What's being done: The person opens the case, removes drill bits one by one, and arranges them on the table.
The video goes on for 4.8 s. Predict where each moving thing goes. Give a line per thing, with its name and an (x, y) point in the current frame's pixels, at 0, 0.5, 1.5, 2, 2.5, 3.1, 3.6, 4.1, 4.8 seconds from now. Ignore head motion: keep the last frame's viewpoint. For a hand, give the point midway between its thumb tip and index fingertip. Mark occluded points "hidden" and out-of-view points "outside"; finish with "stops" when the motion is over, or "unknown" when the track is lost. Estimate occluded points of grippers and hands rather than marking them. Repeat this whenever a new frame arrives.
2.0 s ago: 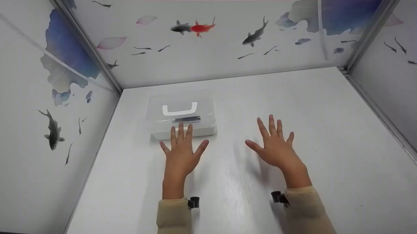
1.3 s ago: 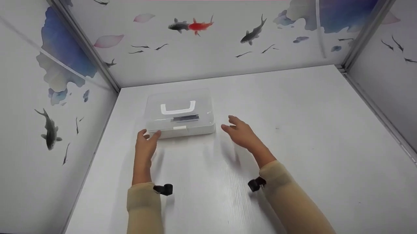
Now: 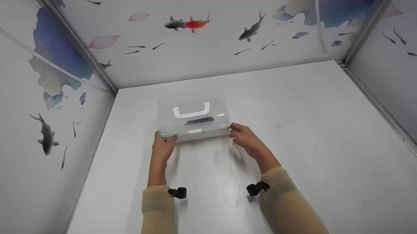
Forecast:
clear plastic case with white handle: (194, 117) (210, 119) (229, 120) stops
left hand: (173, 132) (186, 135) (202, 138) (206, 133) (204, 134) unknown
right hand: (232, 129) (248, 131) (268, 132) (268, 132) (268, 133) (267, 134) (247, 144) (235, 139) (234, 138)

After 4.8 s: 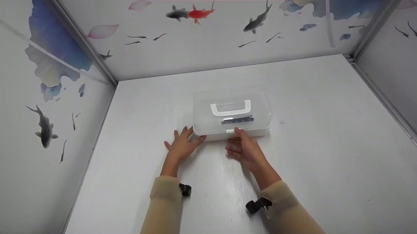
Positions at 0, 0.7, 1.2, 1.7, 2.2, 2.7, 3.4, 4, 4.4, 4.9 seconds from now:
right hand: (237, 133) (237, 133) (237, 135) (237, 134) (239, 139) (240, 140) (276, 119) (269, 116) (269, 107) (269, 96)

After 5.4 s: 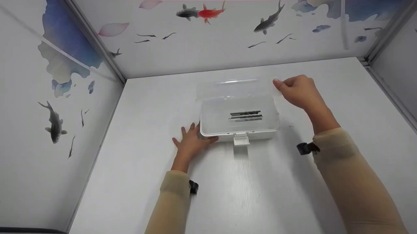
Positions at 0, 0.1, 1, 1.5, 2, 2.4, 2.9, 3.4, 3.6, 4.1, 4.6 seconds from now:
clear plastic case with white handle: (239, 112) (238, 111) (238, 105) stops
right hand: (279, 85) (278, 82) (275, 62) (272, 74) (276, 71) (276, 66) (274, 69) (277, 65) (277, 66) unknown

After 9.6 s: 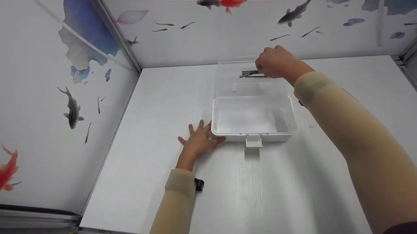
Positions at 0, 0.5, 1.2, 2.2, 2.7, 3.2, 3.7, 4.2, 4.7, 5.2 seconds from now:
thick metal drill bit: (255, 72) (259, 63) (308, 50) (321, 99) stops
right hand: (263, 73) (271, 65) (320, 53) (330, 100) (329, 102) (329, 101) (329, 99) (329, 98) (334, 69) (307, 42)

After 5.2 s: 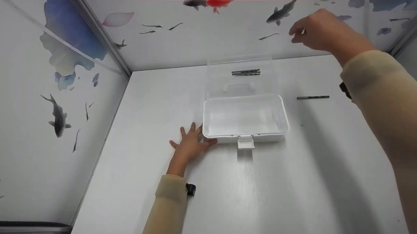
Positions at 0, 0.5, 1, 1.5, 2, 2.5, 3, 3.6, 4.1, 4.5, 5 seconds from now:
right hand: (295, 40) (264, 62) (255, 70) (255, 75) (254, 76) (250, 77) stops

